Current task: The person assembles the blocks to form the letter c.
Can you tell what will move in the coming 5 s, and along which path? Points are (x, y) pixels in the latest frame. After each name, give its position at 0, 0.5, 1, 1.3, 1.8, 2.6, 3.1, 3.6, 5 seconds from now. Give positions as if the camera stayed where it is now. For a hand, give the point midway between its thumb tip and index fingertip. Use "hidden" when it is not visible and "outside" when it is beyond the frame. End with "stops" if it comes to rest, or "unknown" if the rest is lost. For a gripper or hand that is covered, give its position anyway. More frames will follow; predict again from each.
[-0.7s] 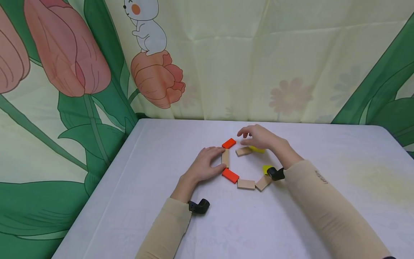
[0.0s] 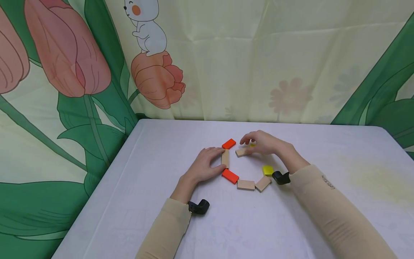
plain wooden block: (243, 152) (244, 151) (244, 151) (243, 148) (244, 139) (243, 137) (242, 139) stops
right hand: (246, 149) (246, 152) (246, 152) (246, 148) (247, 139) (246, 137) (245, 139) stops

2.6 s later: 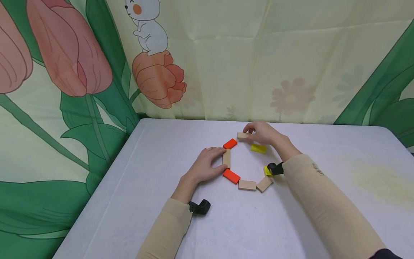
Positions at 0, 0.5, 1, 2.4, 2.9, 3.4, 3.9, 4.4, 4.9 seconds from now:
right hand: (247, 136) (247, 138) (246, 140) (246, 140) (245, 140) (249, 137) (254, 139) (258, 143) (261, 148)

